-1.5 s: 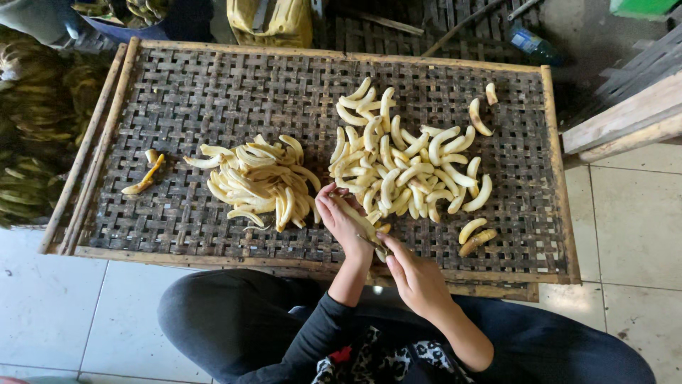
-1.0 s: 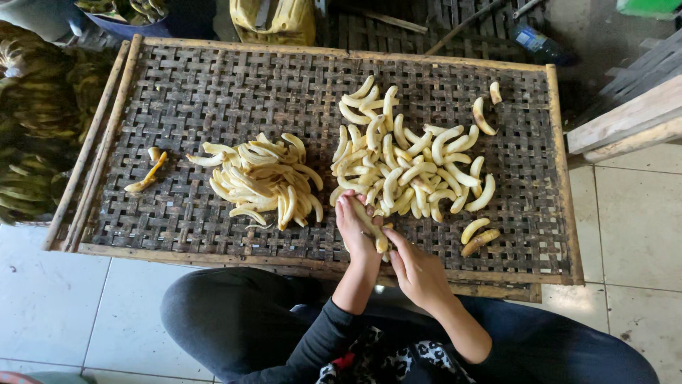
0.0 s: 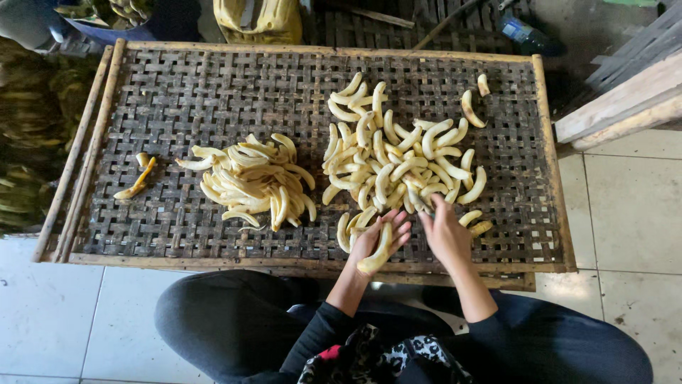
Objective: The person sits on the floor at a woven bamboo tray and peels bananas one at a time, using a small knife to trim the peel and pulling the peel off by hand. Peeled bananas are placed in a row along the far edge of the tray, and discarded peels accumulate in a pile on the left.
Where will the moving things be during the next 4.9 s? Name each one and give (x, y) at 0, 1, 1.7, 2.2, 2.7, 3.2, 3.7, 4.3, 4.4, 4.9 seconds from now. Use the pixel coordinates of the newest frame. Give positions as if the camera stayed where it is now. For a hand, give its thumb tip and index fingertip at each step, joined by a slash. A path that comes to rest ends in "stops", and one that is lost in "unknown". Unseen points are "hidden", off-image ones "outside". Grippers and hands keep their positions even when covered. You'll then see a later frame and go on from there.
small knife with turquoise handle: (424, 205) (478, 231) (437, 236) (448, 206) (454, 209) (453, 218) (431, 254) (423, 248) (420, 245) hidden
pale peeled banana: (379, 251) (360, 246) stops
brownish overripe peeled banana: (481, 228) (485, 228) (423, 218) (448, 209) (468, 209) (432, 212) (419, 221) (432, 221) (435, 221) (446, 225)
left hand: (378, 218)/(396, 212) (397, 226)/(402, 222) (386, 190)/(412, 180) (413, 186)/(417, 165) (431, 194)/(431, 167) (381, 188)/(396, 181) (397, 183)/(409, 181) (393, 186)/(409, 181) (395, 186)/(411, 181) (408, 192)/(423, 189)
right hand: (421, 209)/(437, 192) (459, 226)/(490, 214) (425, 236)/(438, 219) (431, 213)/(443, 207) (444, 211)/(450, 197) (429, 232)/(437, 220) (441, 259)/(431, 231) (442, 254)/(432, 230) (442, 254)/(434, 228) (447, 244)/(438, 216)

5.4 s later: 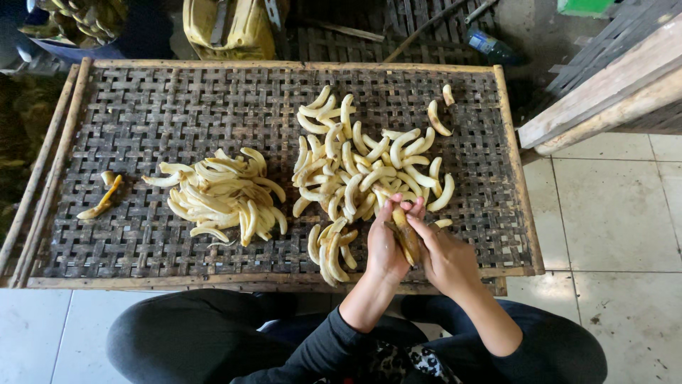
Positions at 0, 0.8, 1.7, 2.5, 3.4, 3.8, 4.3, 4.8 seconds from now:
small knife with turquoise handle: hidden (398, 210) (433, 255) (524, 258) (493, 266) (503, 251) (499, 241) (503, 242)
brownish overripe peeled banana: (405, 235) (406, 231) (428, 237) (506, 262) (494, 230) (491, 234) (508, 243) (521, 253)
left hand: (384, 202)/(400, 199) (392, 206)/(407, 202) (413, 213)/(433, 211) (475, 270)/(472, 266) (455, 213)/(453, 202) (447, 214)/(482, 216) (459, 212)/(508, 229) (501, 234)/(496, 217)
right hand: (421, 243)/(411, 216) (420, 228)/(417, 201) (431, 261)/(427, 248) (498, 258)/(495, 257) (474, 235)/(466, 247) (485, 256)/(482, 262) (484, 252)/(492, 248) (487, 248)/(494, 241)

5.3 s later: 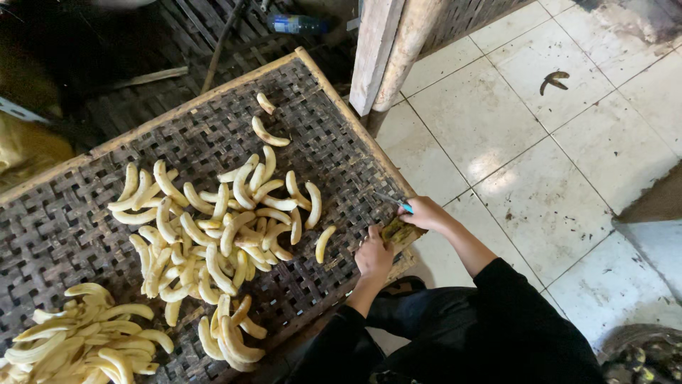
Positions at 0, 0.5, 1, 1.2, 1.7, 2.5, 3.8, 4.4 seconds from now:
small knife with turquoise handle: (401, 204) (411, 202) (415, 198) (404, 197) (365, 250) (353, 253) (342, 210) (390, 206)
small yellow peeled banana: (323, 243) (323, 243) (329, 231) (332, 233) (316, 220) (311, 233) (343, 239) (358, 240)
left hand: (391, 241)/(377, 230) (386, 237)/(385, 231) (346, 232)/(330, 222) (336, 237)/(331, 222) (295, 209)/(304, 189) (293, 213)/(303, 208) (337, 210)/(348, 205) (370, 216)/(388, 211)
right hand: (394, 218)/(393, 211) (407, 215)/(406, 211) (419, 207)/(417, 193) (403, 204)/(407, 195) (358, 258)/(355, 224) (362, 259)/(348, 233) (364, 223)/(357, 204) (382, 218)/(367, 202)

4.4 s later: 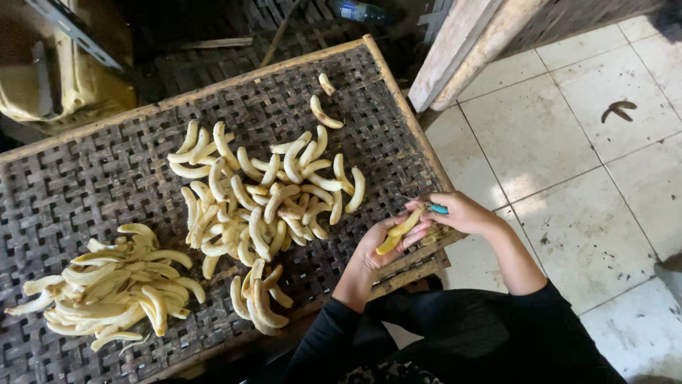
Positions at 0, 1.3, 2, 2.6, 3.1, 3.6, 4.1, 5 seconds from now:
small knife with turquoise handle: (428, 206) (430, 207) (430, 199) (432, 201) (431, 185) (390, 212) (395, 239) (378, 215)
small yellow peeled banana: (399, 231) (430, 220) (434, 214) stops
curved pale peeled banana: (358, 189) (358, 189) (359, 181) (359, 181) (376, 181) (361, 209) (338, 206) (374, 226)
left hand: (404, 213)/(423, 211) (377, 216)/(378, 222) (376, 202)/(359, 186) (358, 202)/(348, 169) (375, 192)/(365, 172) (330, 190)/(332, 185) (300, 198)/(306, 180) (338, 200)/(350, 199)
right hand: (419, 216)/(406, 198) (425, 217)/(424, 213) (417, 209)/(419, 204) (424, 210)/(424, 207) (424, 195)/(425, 189) (406, 224)/(393, 220) (400, 247)/(389, 224) (394, 236)/(383, 210)

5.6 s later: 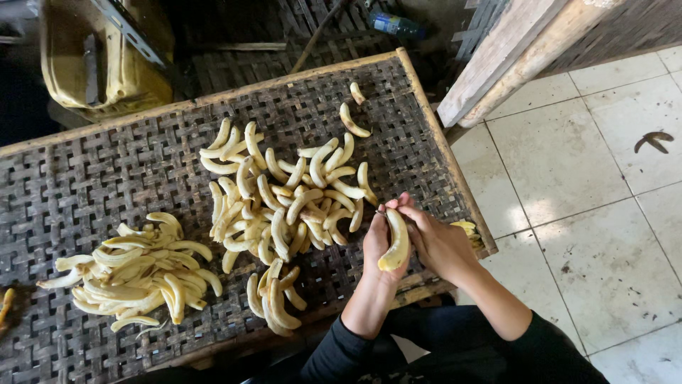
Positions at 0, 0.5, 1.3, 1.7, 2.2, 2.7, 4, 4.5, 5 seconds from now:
small knife with turquoise handle: (388, 210) (454, 210) (429, 207) (438, 198) (439, 209) (439, 200) (445, 184) (431, 189) (432, 200)
curved pale peeled banana: (397, 239) (409, 209) (366, 181) (373, 178) (374, 181) (387, 196) (401, 207) (424, 195) (438, 205)
left hand: (380, 208)/(394, 206) (383, 200)/(410, 190) (377, 193)/(391, 180) (397, 191)/(380, 168) (369, 189)/(372, 176) (370, 182)/(382, 171) (381, 192)/(402, 179) (383, 185)/(376, 179) (365, 176)/(355, 162)
right hand: (410, 227)/(406, 206) (441, 203)/(441, 172) (421, 221)/(430, 226) (421, 208)/(423, 205) (426, 221)/(430, 217) (428, 211)/(431, 201) (437, 193)/(441, 182) (416, 200)/(416, 194) (424, 212)/(423, 208)

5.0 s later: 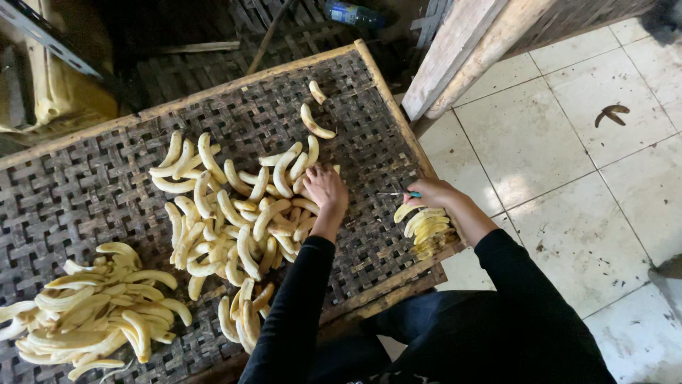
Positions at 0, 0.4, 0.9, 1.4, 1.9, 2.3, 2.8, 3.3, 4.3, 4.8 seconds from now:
small knife with turquoise handle: (407, 194) (412, 190) (393, 237) (368, 239) (368, 219) (368, 205) (368, 190) (388, 213) (389, 191) (397, 181)
cream-yellow peeled banana: (334, 173) (345, 174) (324, 200) (329, 206) (348, 222) (362, 233) (366, 226) (367, 228) (357, 238) (368, 222)
left hand: (337, 176)/(326, 162) (349, 180)/(339, 167) (292, 187)/(301, 172) (300, 192)/(306, 178) (319, 194)/(332, 180) (336, 199)/(352, 194) (352, 195)/(369, 180) (367, 198)/(383, 184) (347, 216)/(357, 206) (343, 201)/(348, 191)
right hand: (400, 207)/(399, 204) (403, 206)/(403, 200) (374, 248)/(372, 205) (378, 250)/(364, 216) (380, 240)/(368, 208) (376, 231)/(368, 201) (384, 200)/(385, 176) (389, 226)/(367, 206) (387, 212)/(383, 204) (384, 195)/(395, 199)

